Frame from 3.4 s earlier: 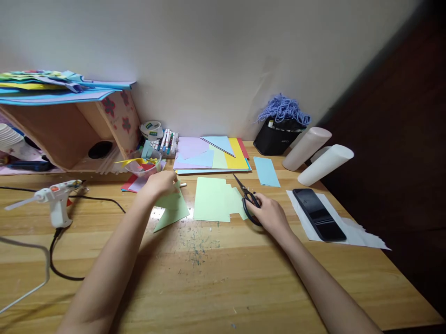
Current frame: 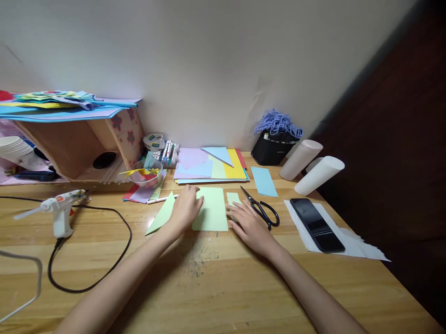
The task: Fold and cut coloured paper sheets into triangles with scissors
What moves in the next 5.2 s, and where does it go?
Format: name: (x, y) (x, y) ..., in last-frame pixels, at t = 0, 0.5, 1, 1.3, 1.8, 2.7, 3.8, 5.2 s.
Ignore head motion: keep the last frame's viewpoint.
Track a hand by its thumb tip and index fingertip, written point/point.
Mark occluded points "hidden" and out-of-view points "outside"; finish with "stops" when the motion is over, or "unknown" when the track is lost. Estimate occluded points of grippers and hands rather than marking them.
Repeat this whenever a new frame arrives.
light green paper sheet: (210, 210) (210, 210) (210, 210) (210, 208) (211, 208) (233, 184) (231, 210) (228, 235)
left hand: (203, 198)/(201, 193) (203, 197)/(195, 187) (203, 196)/(197, 189) (203, 197)/(198, 189) (202, 196)/(199, 188) (217, 185)/(208, 177) (227, 204)/(234, 207) (232, 221)/(221, 226)
right hand: (232, 221)/(226, 216) (233, 221)/(227, 219) (233, 221)/(227, 219) (234, 221)/(228, 219) (231, 228)/(231, 226) (243, 212)/(231, 204) (248, 214)/(233, 200) (241, 213)/(243, 213)

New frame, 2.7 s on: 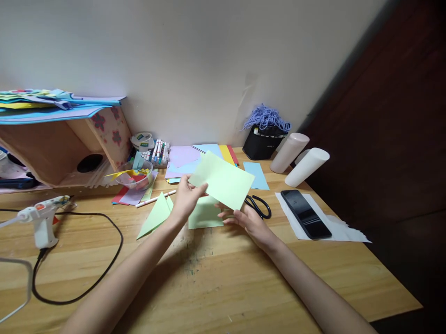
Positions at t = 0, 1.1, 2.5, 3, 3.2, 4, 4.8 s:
light green paper sheet: (222, 181) (222, 207) (219, 231) stops
left hand: (208, 182)/(199, 175) (219, 201)/(226, 203) (225, 218)/(213, 223) stops
right hand: (234, 208)/(223, 200) (240, 209)/(225, 197) (233, 209)/(235, 209) (234, 207)/(234, 208) (233, 206)/(234, 208) (237, 202)/(235, 201) (239, 201)/(236, 202)

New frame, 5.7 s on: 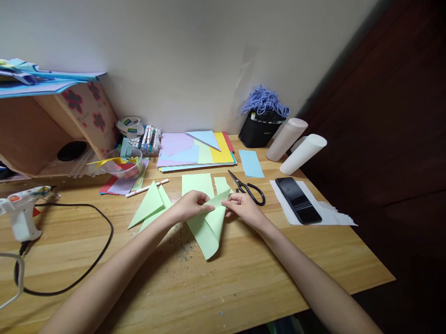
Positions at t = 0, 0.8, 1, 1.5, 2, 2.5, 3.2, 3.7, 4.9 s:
black scissors: (247, 188) (247, 188) (247, 188) (247, 188) (243, 190) (245, 185) (225, 209) stops
light green paper sheet: (209, 224) (198, 205) (200, 203) (212, 217) (208, 192) (207, 169) (207, 164) (208, 167) (206, 168)
left hand: (218, 206)/(210, 209) (203, 169)/(197, 178) (200, 168)/(194, 175) (202, 204)/(198, 202) (202, 182)/(195, 192) (195, 168)/(193, 178) stops
right hand: (221, 203)/(226, 209) (213, 211)/(216, 215) (217, 205)/(219, 209) (225, 202)/(222, 203) (245, 188)/(245, 187) (241, 188)/(242, 187) (232, 208)/(218, 215) (232, 204)/(215, 213) (221, 209)/(220, 214)

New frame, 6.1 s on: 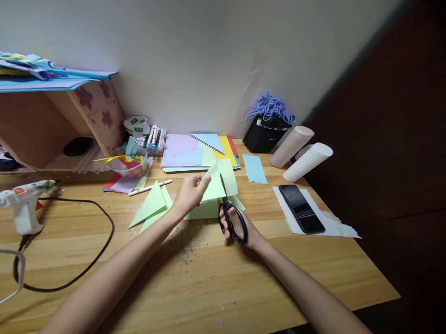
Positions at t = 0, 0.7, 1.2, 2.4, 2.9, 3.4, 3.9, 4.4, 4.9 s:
black scissors: (230, 212) (228, 213) (228, 217) (232, 220) (229, 219) (229, 219) (237, 202) (242, 195) (249, 192)
light green paper sheet: (218, 182) (214, 185) (212, 196) (212, 203) (212, 211) (211, 211) (177, 190) (154, 192) (154, 192)
light green paper sheet: (203, 210) (203, 210) (203, 210) (203, 210) (203, 210) (203, 210) (203, 210) (203, 210) (199, 193)
left hand: (211, 177)/(207, 188) (209, 175)/(205, 188) (212, 179)/(206, 193) (215, 180)/(210, 193) (213, 180)/(206, 193) (214, 180)/(207, 194) (188, 168)/(181, 178) (194, 184)/(191, 177) (194, 182)/(189, 176)
right hand: (230, 208)/(220, 216) (224, 210)/(221, 219) (228, 210)/(217, 220) (221, 212)/(221, 219) (220, 214)/(219, 222) (221, 214)/(219, 222) (231, 199)/(232, 209) (244, 198)/(248, 195) (220, 215)/(215, 200)

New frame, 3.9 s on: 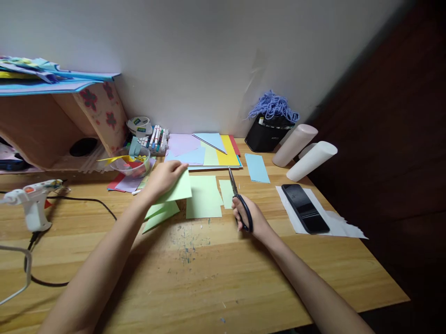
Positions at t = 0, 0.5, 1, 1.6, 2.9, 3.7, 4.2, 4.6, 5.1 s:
black scissors: (239, 201) (244, 194) (250, 191) stops
light green paper sheet: (178, 188) (166, 190) stops
light green paper sheet: (204, 197) (204, 197) (202, 192) (229, 183) (226, 203) (228, 205) (226, 219) stops
left hand: (189, 168)/(183, 178) (196, 184)/(193, 177) (196, 181)/(191, 176) (216, 176)/(208, 166) (214, 185)/(218, 190) (226, 198)/(225, 193) (227, 204)/(219, 213) (227, 205)/(215, 214) (229, 202)/(219, 213)
right hand: (233, 198)/(234, 208) (246, 197)/(250, 194) (222, 214)/(217, 199) (221, 210)/(214, 207) (237, 201)/(223, 192) (229, 205)/(227, 192) (231, 201)/(233, 205) (231, 202)/(232, 204) (232, 201)/(239, 205)

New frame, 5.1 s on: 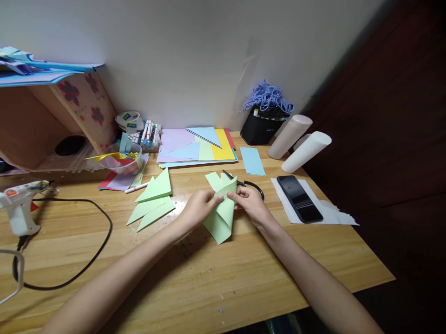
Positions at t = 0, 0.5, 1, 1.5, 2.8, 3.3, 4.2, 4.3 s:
light green paper sheet: (221, 213) (217, 218) (215, 218) (211, 219) (207, 224) (201, 203) (213, 201) (212, 188)
left hand: (224, 196)/(214, 208) (222, 201)/(211, 210) (220, 199)/(212, 209) (218, 201)/(205, 206) (221, 189)/(213, 194) (203, 169)/(195, 174) (206, 197)/(193, 203) (203, 187)/(192, 194)
right hand: (227, 195)/(235, 199) (235, 186)/(233, 189) (231, 193)/(229, 183) (234, 186)/(234, 192) (214, 205)/(221, 209) (216, 205)/(220, 210) (240, 189)/(236, 189) (246, 191)/(245, 187)

